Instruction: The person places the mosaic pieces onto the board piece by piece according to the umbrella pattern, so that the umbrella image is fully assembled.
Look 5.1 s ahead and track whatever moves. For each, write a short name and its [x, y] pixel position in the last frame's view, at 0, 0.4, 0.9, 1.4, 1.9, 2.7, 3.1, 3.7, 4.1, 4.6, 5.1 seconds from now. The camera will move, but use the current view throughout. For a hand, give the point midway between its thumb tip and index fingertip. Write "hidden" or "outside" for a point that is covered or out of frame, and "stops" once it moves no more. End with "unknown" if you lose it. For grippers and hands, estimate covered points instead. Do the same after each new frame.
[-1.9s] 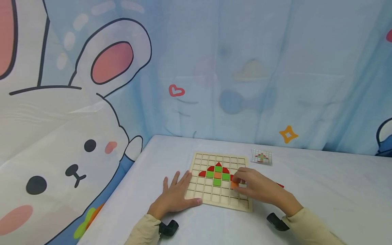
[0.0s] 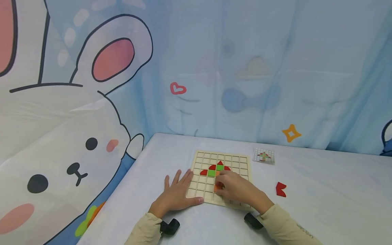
red quarter-circle mosaic tile: [281, 186] [281, 186] [281, 186] [281, 186] [279, 185] [271, 179] [265, 175] [244, 179] [230, 183] [219, 189] [218, 193]
right hand: [226, 189] [228, 188] [246, 172] [278, 174] [287, 182] [277, 179] [270, 177] [251, 180] [238, 185] [228, 193] [227, 195]

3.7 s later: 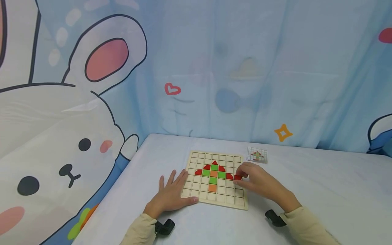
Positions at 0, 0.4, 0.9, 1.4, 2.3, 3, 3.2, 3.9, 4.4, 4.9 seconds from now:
red quarter-circle mosaic tile: [238, 178] [225, 182] [213, 189] [213, 192] [211, 195] stops
red quarter-circle mosaic tile: [273, 191] [273, 191] [273, 191] [273, 191] [273, 191] [273, 191] [273, 191] [273, 190] [267, 185] [261, 176]
right hand: [245, 179] [232, 184] [222, 192] [221, 194] [220, 196] [231, 184] [248, 178] [280, 187] [274, 185] [265, 177]

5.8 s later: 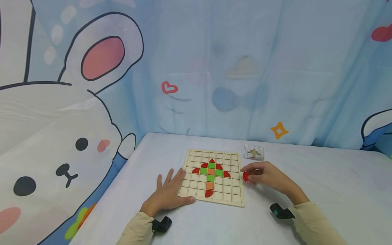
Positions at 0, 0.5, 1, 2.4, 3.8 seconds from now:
red quarter-circle mosaic tile: [246, 177] [239, 173] [230, 176] [204, 185] [203, 192]
right hand: [253, 173] [250, 170] [240, 172] [213, 182] [211, 189]

